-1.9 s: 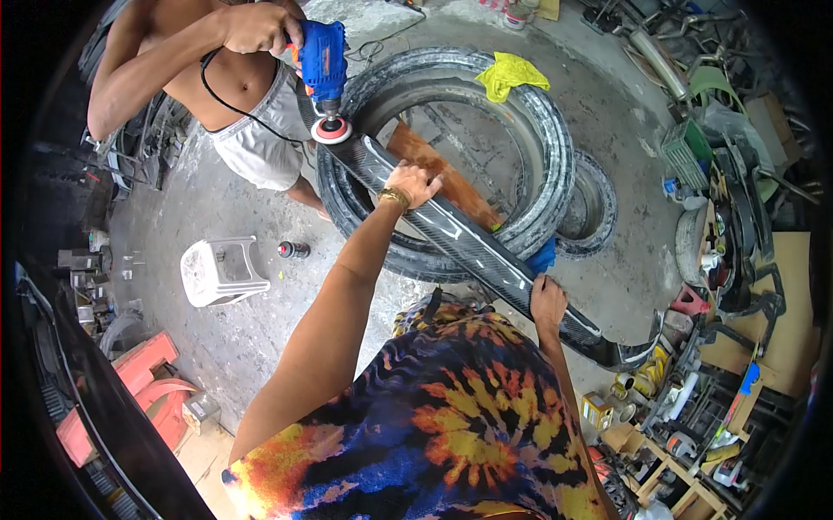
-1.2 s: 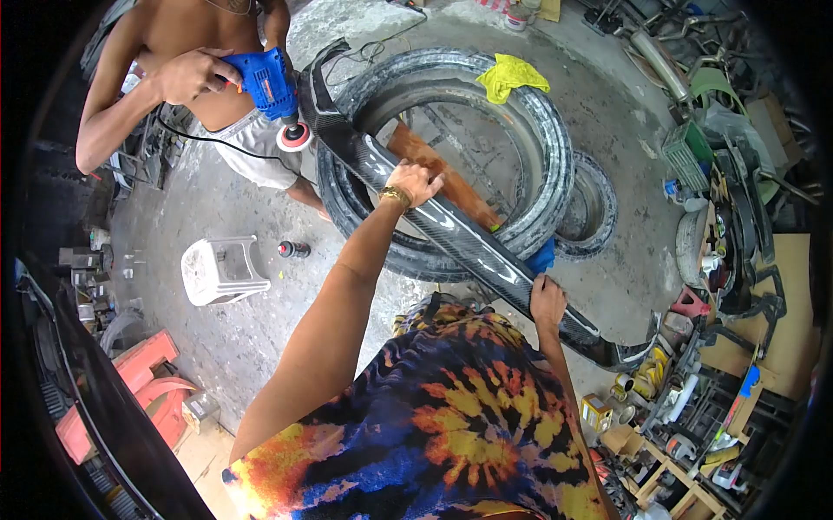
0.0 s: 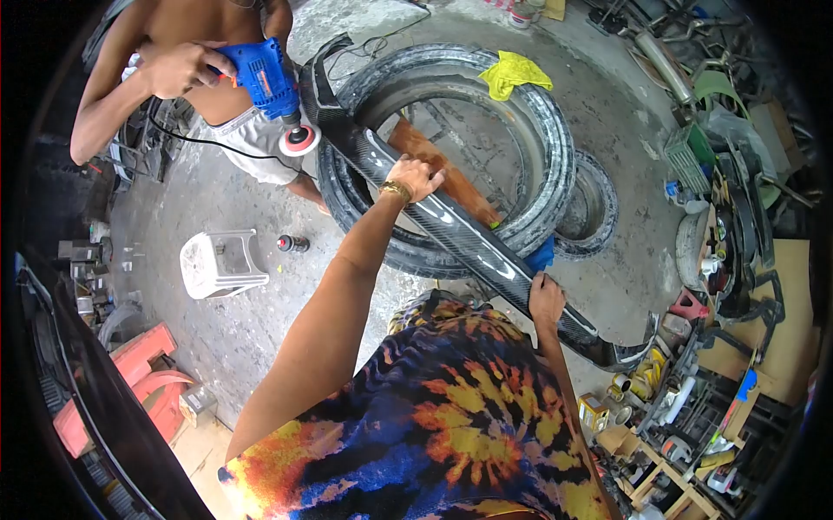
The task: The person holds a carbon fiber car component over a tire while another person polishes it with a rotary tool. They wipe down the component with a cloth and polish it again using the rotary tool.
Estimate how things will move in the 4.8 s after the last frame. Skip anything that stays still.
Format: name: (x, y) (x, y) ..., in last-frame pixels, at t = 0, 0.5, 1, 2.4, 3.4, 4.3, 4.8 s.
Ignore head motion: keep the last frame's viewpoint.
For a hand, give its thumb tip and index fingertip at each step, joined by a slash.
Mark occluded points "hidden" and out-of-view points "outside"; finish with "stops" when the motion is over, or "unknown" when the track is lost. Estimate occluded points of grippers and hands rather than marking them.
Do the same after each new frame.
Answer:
long black carbon fiber bumper lip: (459, 234) (460, 234) (459, 234) (460, 236) (465, 239) (478, 250) (479, 250)
left hand: (444, 170)/(423, 173) (445, 170)/(422, 176) (445, 171)/(422, 174) (446, 171)/(423, 175) (480, 213)/(462, 208) (485, 215)/(469, 209) (488, 215)/(470, 208)

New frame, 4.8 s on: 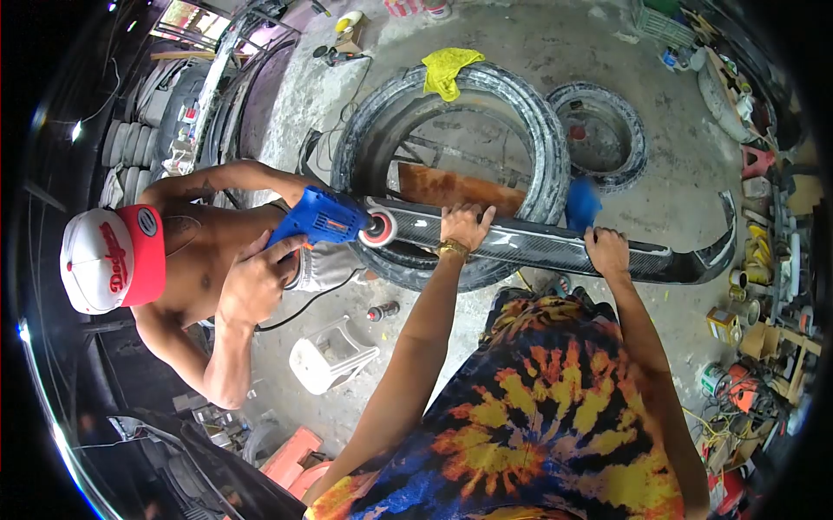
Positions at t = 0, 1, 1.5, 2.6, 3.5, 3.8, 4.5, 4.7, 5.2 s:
long black carbon fiber bumper lip: (508, 240) (507, 242) (508, 242) (505, 241) (494, 238) (494, 240) (469, 237) (470, 239) (477, 235)
left hand: (494, 207)/(479, 209) (493, 208)/(478, 211) (492, 208)/(477, 212) (490, 205)/(478, 209) (487, 203)/(473, 212) (487, 205)/(471, 217) (471, 214)/(467, 216) (467, 217)/(463, 220) (465, 217)/(461, 220)
right hand: (589, 226)/(597, 235) (589, 227)/(596, 235) (590, 227)/(596, 236) (589, 228)/(595, 236) (587, 229)/(596, 236) (585, 228)/(595, 234) (595, 222)/(601, 232) (601, 220)/(608, 240) (604, 218)/(616, 246)

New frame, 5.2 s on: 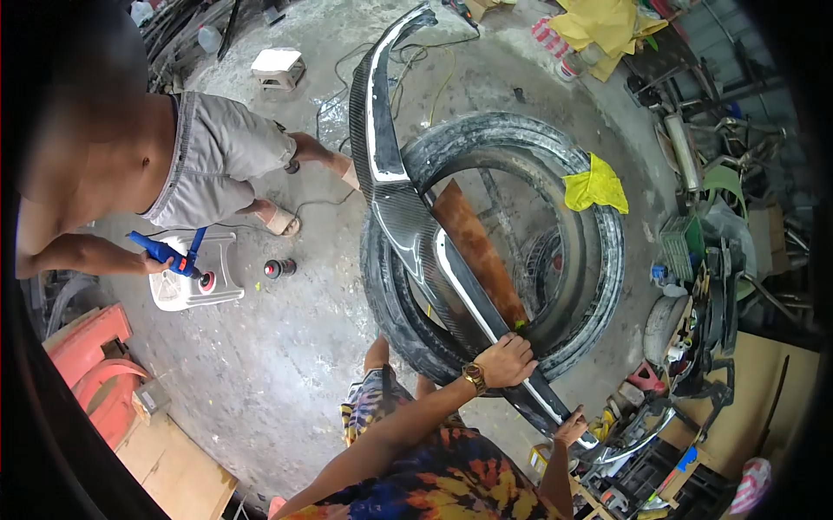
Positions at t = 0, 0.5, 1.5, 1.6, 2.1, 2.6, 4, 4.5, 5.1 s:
long black carbon fiber bumper lip: (489, 342) (479, 326) (537, 378) (535, 377) (520, 350) (523, 359) (515, 339) (537, 380) (536, 371)
left hand: (534, 361)/(524, 355) (544, 352)/(525, 344) (531, 283)/(512, 265) (528, 271)/(505, 256) (502, 232)/(479, 222) (482, 224)/(479, 208) (519, 231)/(495, 228) (505, 363)/(544, 341) (513, 347)/(543, 334)
right hand: (582, 402)/(569, 419) (573, 391)/(565, 404) (595, 388)/(570, 391) (588, 380)/(565, 383) (563, 353)/(548, 354) (545, 408)/(540, 407) (476, 446)/(479, 445) (499, 449)/(497, 447) (573, 448)/(587, 440)

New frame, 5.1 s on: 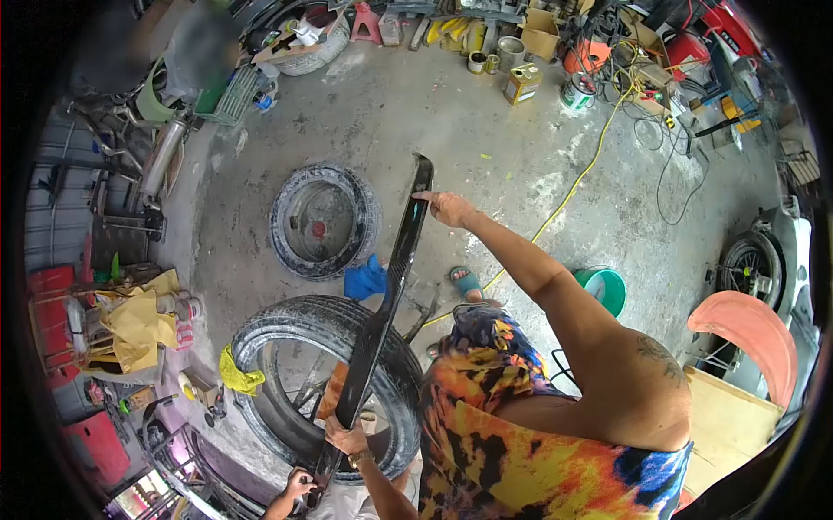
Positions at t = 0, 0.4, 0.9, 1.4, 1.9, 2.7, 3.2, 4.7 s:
long black carbon fiber bumper lip: (372, 341) (368, 349) (362, 350) (357, 355) (358, 359) (365, 353) (360, 337) (354, 336)
left hand: (355, 415)/(331, 408) (355, 416)/(329, 408) (350, 413)/(328, 404) (348, 414)/(328, 402) (348, 416)/(329, 405) (347, 417)/(326, 407) (348, 414)/(330, 406) (337, 412)/(324, 398)
right hand: (435, 207)/(415, 189) (436, 230)/(413, 214) (420, 300)/(402, 293) (433, 277)/(417, 240) (434, 304)/(412, 288) (439, 315)/(432, 307) (465, 239)/(465, 225) (401, 302)/(384, 270)

